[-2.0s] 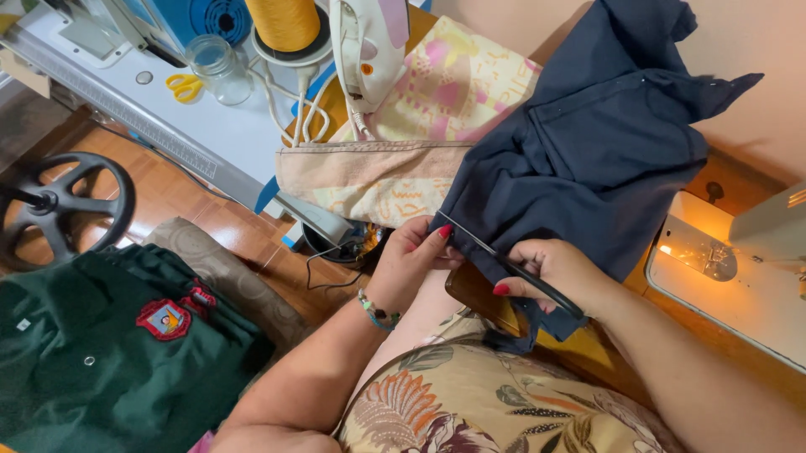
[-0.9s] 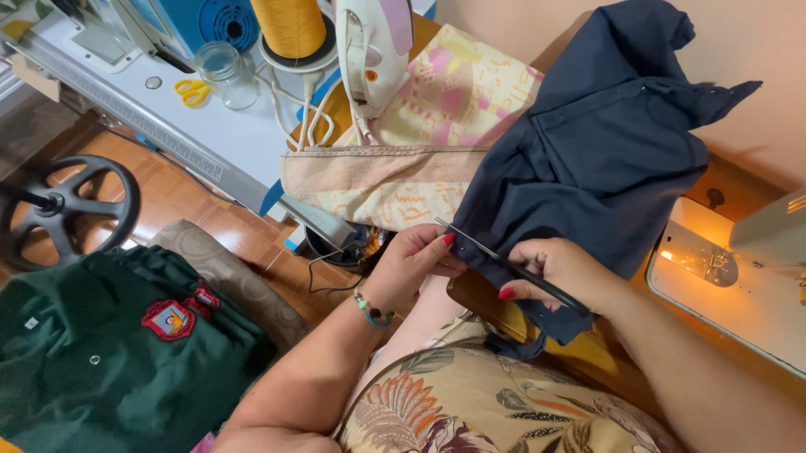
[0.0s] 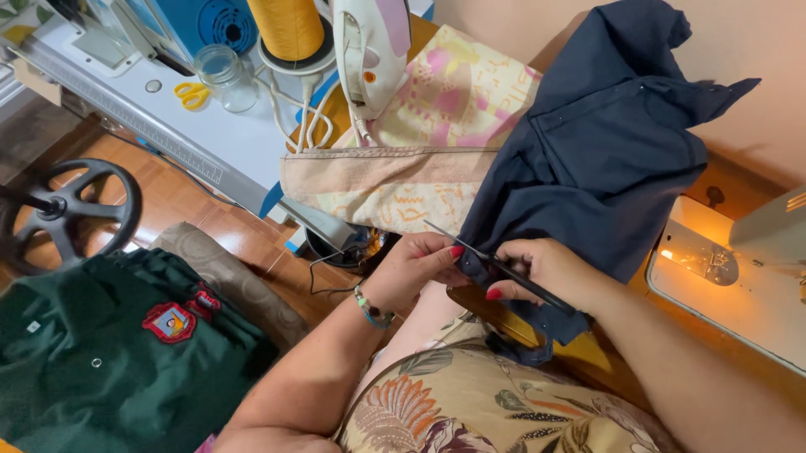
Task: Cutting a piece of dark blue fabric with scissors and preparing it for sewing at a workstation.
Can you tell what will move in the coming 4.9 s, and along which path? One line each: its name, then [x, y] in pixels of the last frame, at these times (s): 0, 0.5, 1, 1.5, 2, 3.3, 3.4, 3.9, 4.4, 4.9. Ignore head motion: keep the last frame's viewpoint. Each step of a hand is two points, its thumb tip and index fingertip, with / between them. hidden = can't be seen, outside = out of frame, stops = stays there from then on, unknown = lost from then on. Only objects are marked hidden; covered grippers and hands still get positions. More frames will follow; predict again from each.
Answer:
black-handled scissors: [497, 264] [493, 266] [498, 259] [586, 236] [606, 250] stops
narrow dark blue fabric strip: hidden hidden [505, 305] [557, 394] [529, 398] [691, 378] [674, 374] [652, 370] [647, 362] [644, 351]
left hand: [459, 250]/[464, 255] [457, 251]/[462, 256] [460, 254]/[466, 264] [518, 356]/[519, 383] [530, 377]/[531, 384] [558, 344]/[562, 327] [554, 342]/[559, 323] [546, 339]/[543, 333] [491, 307]/[486, 290] [514, 271]/[494, 277]
right hand: [490, 290]/[497, 274] [486, 293]/[494, 281] [497, 293]/[501, 268] [591, 277]/[619, 235] [641, 286]/[646, 249] [679, 338]/[653, 334] [654, 331]/[629, 318] [635, 335]/[614, 320] [631, 333]/[611, 320] [628, 333]/[610, 323]

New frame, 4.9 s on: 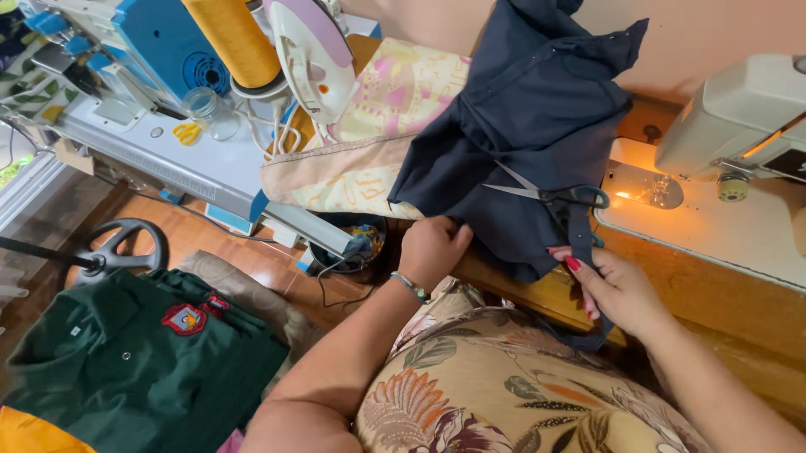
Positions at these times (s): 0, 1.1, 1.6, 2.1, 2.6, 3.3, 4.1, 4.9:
narrow dark blue fabric strip: [589, 277] [589, 277] [589, 267] [588, 268] [587, 270] [587, 271] [591, 259] [605, 281]
left hand: [466, 229]/[454, 239] [414, 224]/[421, 220] [391, 232]/[391, 241] [425, 208]/[411, 235] [372, 224]/[380, 235] [380, 213]/[376, 218] [336, 246]/[329, 223] [399, 301]/[427, 292]
right hand: [572, 262]/[558, 259] [572, 265]/[553, 256] [573, 263]/[553, 255] [574, 267]/[554, 257] [573, 266]/[553, 257] [573, 267]/[553, 257] [581, 261]/[562, 250] [600, 254]/[581, 241]

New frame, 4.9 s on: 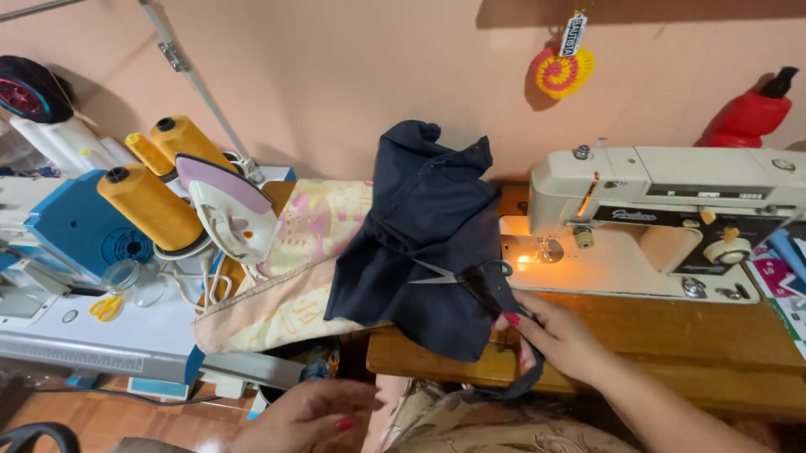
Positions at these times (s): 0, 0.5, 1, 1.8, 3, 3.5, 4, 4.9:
narrow dark blue fabric strip: [526, 340] [591, 330] [589, 345] [617, 343] [656, 351] [613, 333] [625, 333] [637, 354]
left hand: [354, 420]/[380, 401] [563, 334]/[568, 303] [591, 315]/[594, 318] [615, 337]/[621, 334] [617, 350]/[607, 363] [564, 340]/[559, 333] [605, 357]/[614, 324] [631, 352]/[633, 357]
right hand: [513, 318]/[497, 310] [588, 329]/[569, 287] [601, 340]/[614, 298] [631, 333]/[638, 330] [754, 312]/[751, 310] [707, 329]/[698, 314] [663, 339]/[671, 322] [653, 345]/[656, 343]

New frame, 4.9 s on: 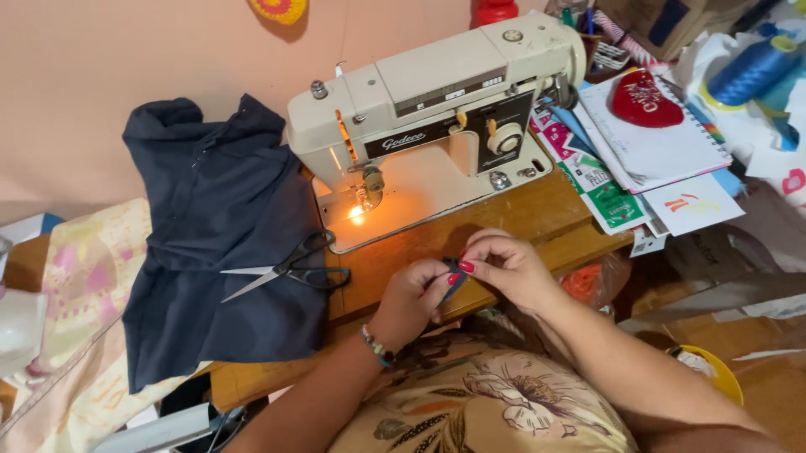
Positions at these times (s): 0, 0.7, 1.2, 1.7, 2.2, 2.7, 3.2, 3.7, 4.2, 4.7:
narrow dark blue fabric strip: [453, 279] [443, 274] [451, 272] [439, 275] [425, 299] [447, 279] [447, 269] [448, 269] [445, 268] [454, 277]
left hand: [449, 279]/[454, 282] [434, 279]/[440, 287] [442, 280]/[448, 278] [425, 299]/[431, 311] [428, 292]/[430, 287] [432, 302]/[427, 327] [424, 295]/[415, 315] [430, 296]/[426, 305] [438, 280]/[444, 282] [440, 310]/[440, 319]
right hand: [462, 266]/[465, 262] [672, 112]/[676, 104] [469, 251]/[466, 221] [475, 221]/[481, 198] [432, 293]/[429, 282] [467, 260]/[466, 254] [559, 188]/[562, 182] [669, 108]/[669, 101] [454, 277]/[450, 263] [468, 268]/[466, 265]

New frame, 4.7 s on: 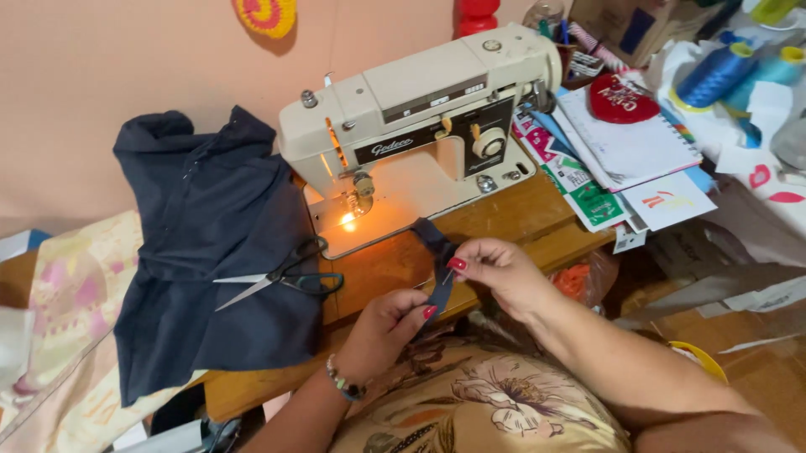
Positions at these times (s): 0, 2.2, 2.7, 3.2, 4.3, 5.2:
black-handled scissors: [277, 276] [277, 276] [277, 276] [275, 274] [440, 258] [437, 254]
dark blue garment: [208, 248] [208, 248] [208, 248] [208, 248] [251, 237] [222, 235]
left hand: [430, 309]/[431, 319] [136, 431]/[141, 432] [158, 435]/[168, 428] outside/[240, 441] [198, 188]/[169, 191] [156, 142]/[176, 138]

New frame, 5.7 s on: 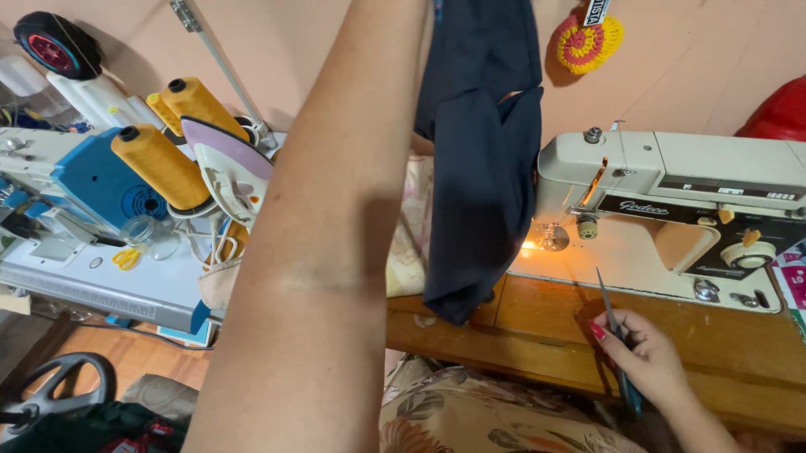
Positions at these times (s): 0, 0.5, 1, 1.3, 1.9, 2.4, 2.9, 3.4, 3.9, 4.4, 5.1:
black-handled scissors: [615, 330] [609, 327] [617, 319] [545, 383] [520, 367] [500, 354] [476, 341] [477, 345] [484, 351] stops
dark blue garment: [479, 151] [448, 228] [441, 232] [436, 238] [439, 236] [431, 239] [434, 240] stops
left hand: [416, 67]/[415, 64] [366, 225]/[362, 218] [369, 261]/[365, 254] [394, 292]/[398, 287] [406, 308]/[409, 306] [410, 314]/[416, 320] [414, 318]/[413, 321] [416, 321]/[414, 323] [424, 329]/[422, 330] [430, 334]/[428, 335] [417, 320]/[417, 316]
right hand: [602, 334]/[596, 326] [589, 321]/[585, 312] [595, 311]/[589, 297] [533, 408]/[519, 391] [510, 395]/[496, 368] [470, 369]/[462, 361] [448, 358]/[444, 349] [447, 362]/[446, 356] [452, 368]/[453, 363] [447, 366]/[450, 360] [454, 367]/[455, 361]

